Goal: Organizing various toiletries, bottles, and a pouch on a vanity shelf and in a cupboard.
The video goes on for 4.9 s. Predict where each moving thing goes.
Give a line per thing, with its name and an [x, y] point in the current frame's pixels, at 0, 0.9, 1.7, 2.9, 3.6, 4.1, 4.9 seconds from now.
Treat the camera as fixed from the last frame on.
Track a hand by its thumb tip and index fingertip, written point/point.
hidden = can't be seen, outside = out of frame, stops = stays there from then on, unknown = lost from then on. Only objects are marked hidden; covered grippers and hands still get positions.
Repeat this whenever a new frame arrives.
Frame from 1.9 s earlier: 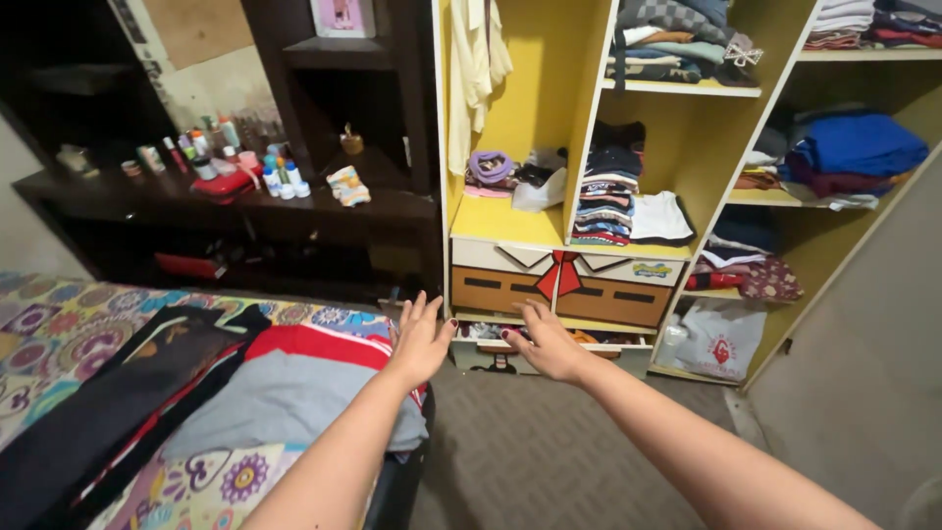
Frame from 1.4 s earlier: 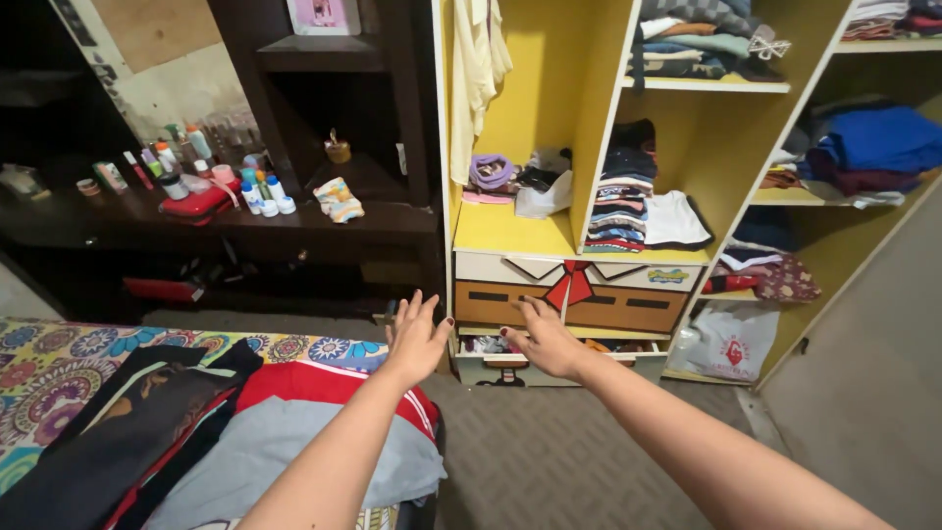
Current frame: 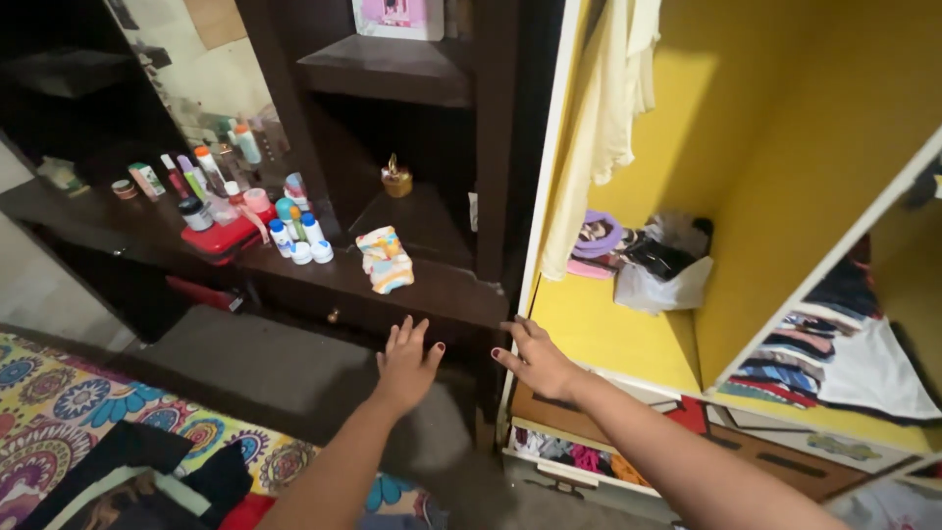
colorful patterned cloth: [384, 259] [384, 259] [384, 259] [390, 272] [389, 259] [389, 255] [389, 230]
left hand: [440, 348]/[423, 321] [364, 277]/[349, 255] [343, 252]/[320, 226] [340, 247]/[342, 226] [365, 254]/[374, 230] [367, 251]/[379, 237] [373, 235]/[377, 232]
right hand: [497, 354]/[505, 323] [420, 273]/[422, 252] [385, 238]/[380, 216] [375, 228]/[384, 209] [376, 274]/[390, 238] [382, 276]/[379, 243] [380, 239]/[377, 226]

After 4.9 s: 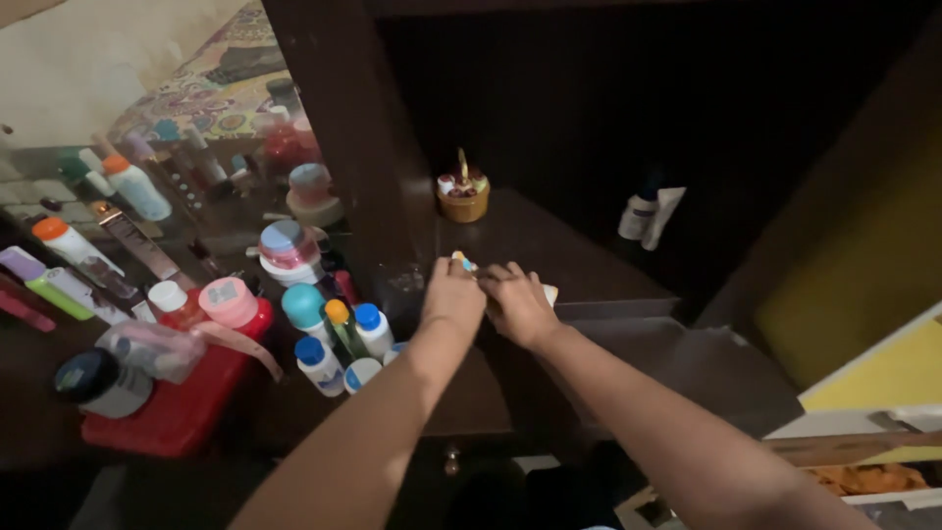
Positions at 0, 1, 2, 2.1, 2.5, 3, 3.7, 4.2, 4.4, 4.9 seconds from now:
colorful patterned cloth: [486, 283] [503, 247] [501, 293] [500, 299] [485, 336] [489, 390] [513, 382] stops
small white jar with blue label: [395, 353] [395, 353] [395, 353] [395, 353] [395, 353] [395, 353] [403, 382] [410, 389] [417, 387] [422, 375]
small white jar with blue label: [362, 375] [362, 375] [362, 375] [362, 375] [362, 375] [362, 375] [365, 389] [368, 400] [369, 404] [390, 402]
left hand: [467, 301]/[466, 291] [474, 262]/[467, 233] [468, 283]/[466, 275] [467, 289]/[466, 280] [452, 330]/[460, 317] [416, 346]/[435, 344] [387, 406]/[385, 378] [373, 431]/[380, 383] [350, 431]/[366, 387] [374, 408]/[390, 379]
right hand: [494, 308]/[479, 286] [478, 250]/[470, 231] [486, 297]/[468, 276] [488, 303]/[470, 282] [509, 349]/[485, 325] [478, 381]/[451, 365] [402, 410]/[404, 374] [408, 430]/[405, 362] [411, 429]/[409, 375] [411, 413]/[418, 368]

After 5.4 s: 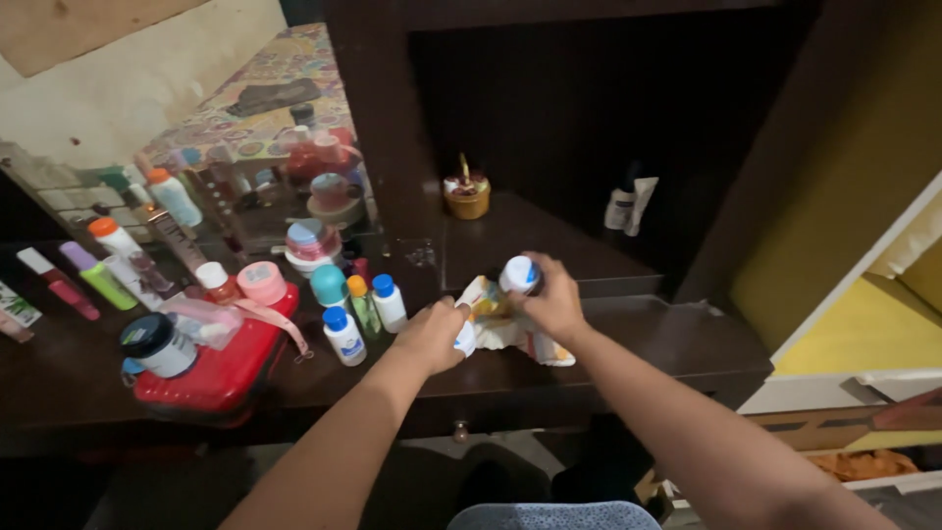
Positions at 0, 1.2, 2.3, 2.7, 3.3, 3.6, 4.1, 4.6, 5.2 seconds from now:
small white jar with blue label: [520, 275] [634, 257] [629, 251] [630, 248] [637, 242] stops
small white jar with blue label: [464, 339] [572, 278] [576, 260] [559, 257] [572, 258] [598, 252] [604, 248] stops
left hand: [455, 354]/[464, 320] [578, 294]/[575, 250] [587, 273]/[575, 226] [570, 269]/[551, 221] [582, 271]/[566, 221] [605, 270]/[591, 219] [603, 265]/[590, 218] [599, 257]/[601, 233] [604, 254]/[608, 230]
right hand: [512, 294]/[526, 254] [623, 269]/[651, 247] [624, 260]/[649, 239] [624, 256]/[651, 236] [642, 249]/[661, 221] [620, 250]/[619, 234] [623, 253]/[626, 241] [636, 254]/[626, 245] [638, 261]/[632, 245]

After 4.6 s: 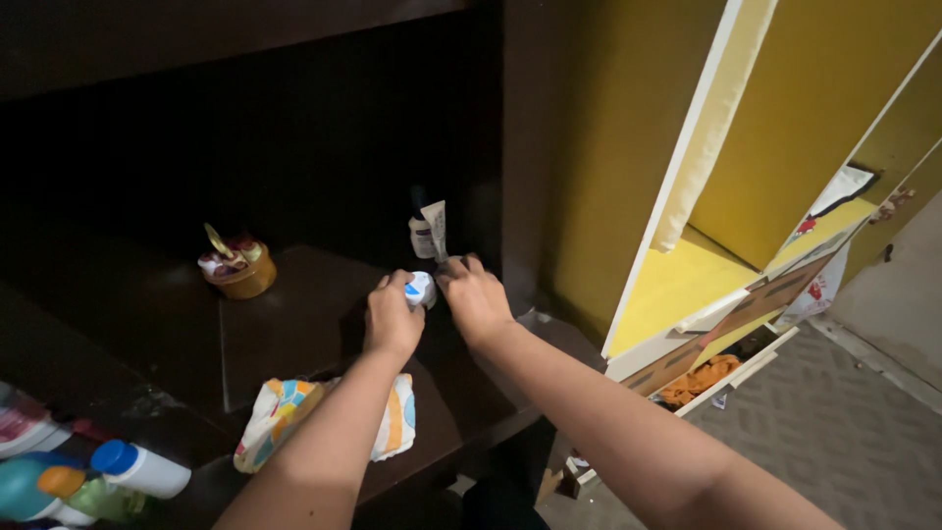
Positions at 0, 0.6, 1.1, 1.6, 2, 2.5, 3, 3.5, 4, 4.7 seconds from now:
white bottle with blue cap: [143, 470] [143, 470] [143, 470] [143, 470] [143, 470] [143, 470] [143, 470] [149, 487] [162, 480] [261, 415]
left hand: [419, 306]/[412, 279] [423, 301]/[419, 273] [400, 317]/[390, 284] [355, 380]/[349, 346] [269, 426]/[270, 399] [117, 479]/[111, 446] [111, 497]/[92, 457] [133, 490]/[105, 481] [150, 474]/[138, 446] [256, 416]/[247, 390]
right hand: [454, 292]/[442, 284] [460, 298]/[449, 282] [456, 310]/[432, 276] [386, 380]/[368, 341] [325, 425]/[293, 393] [205, 475]/[163, 443] [187, 491]/[142, 456] [199, 486]/[153, 453] [172, 492]/[174, 455] [274, 441]/[276, 389]

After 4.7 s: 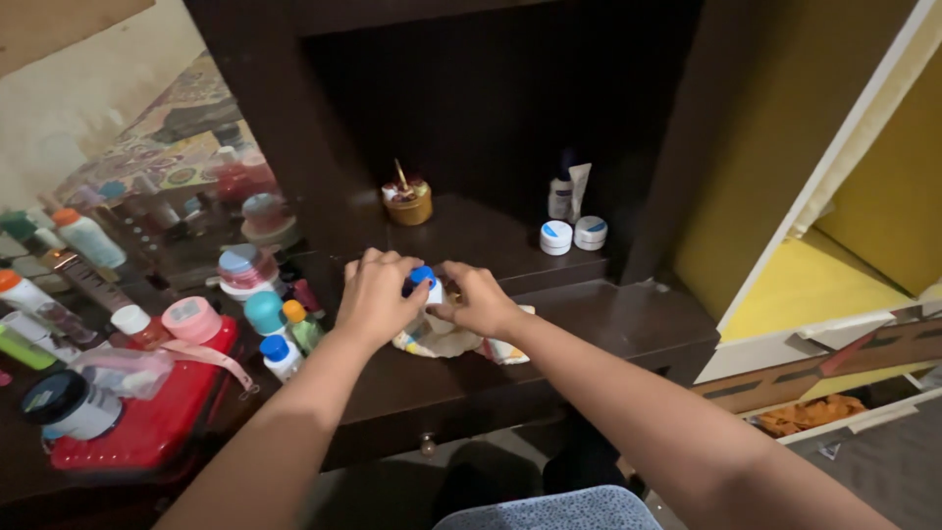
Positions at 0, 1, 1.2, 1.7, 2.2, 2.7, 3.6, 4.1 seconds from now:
white bottle with blue cap: [427, 287] [528, 244] [537, 235] [528, 214] [521, 199] [527, 190] stops
left hand: [426, 285]/[420, 267] [527, 267]/[514, 248] [534, 258]/[522, 243] [534, 237]/[515, 221] [523, 221]/[506, 202] [528, 212]/[513, 197] [486, 272]/[482, 251] [430, 299]/[435, 281]
right hand: [432, 311]/[436, 275] [529, 255]/[540, 226] [540, 250]/[550, 217] [568, 253]/[558, 233] [568, 259]/[551, 231] [564, 258]/[550, 234] [537, 281]/[530, 253] [455, 314]/[442, 281]

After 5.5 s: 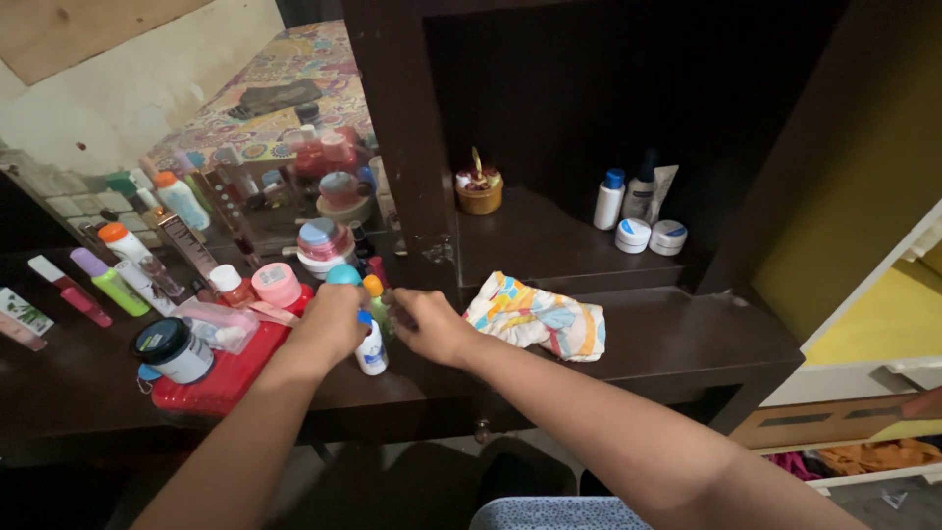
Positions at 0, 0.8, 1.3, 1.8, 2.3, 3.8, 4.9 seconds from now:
white labeled bottle with blue cap: [369, 343] [494, 292] [570, 260] [587, 244] [595, 230] [603, 194] [614, 192]
left hand: [364, 331]/[365, 310] [490, 287]/[493, 268] [557, 288]/[551, 265] [577, 266]/[568, 250] [598, 249]/[579, 235] [606, 213]/[589, 193] [619, 242]/[627, 219]
right hand: [396, 327]/[384, 297] [493, 317]/[497, 284] [570, 275]/[577, 247] [594, 254]/[601, 231] [621, 263]/[615, 241] [633, 263]/[624, 250] [662, 250]/[658, 229]

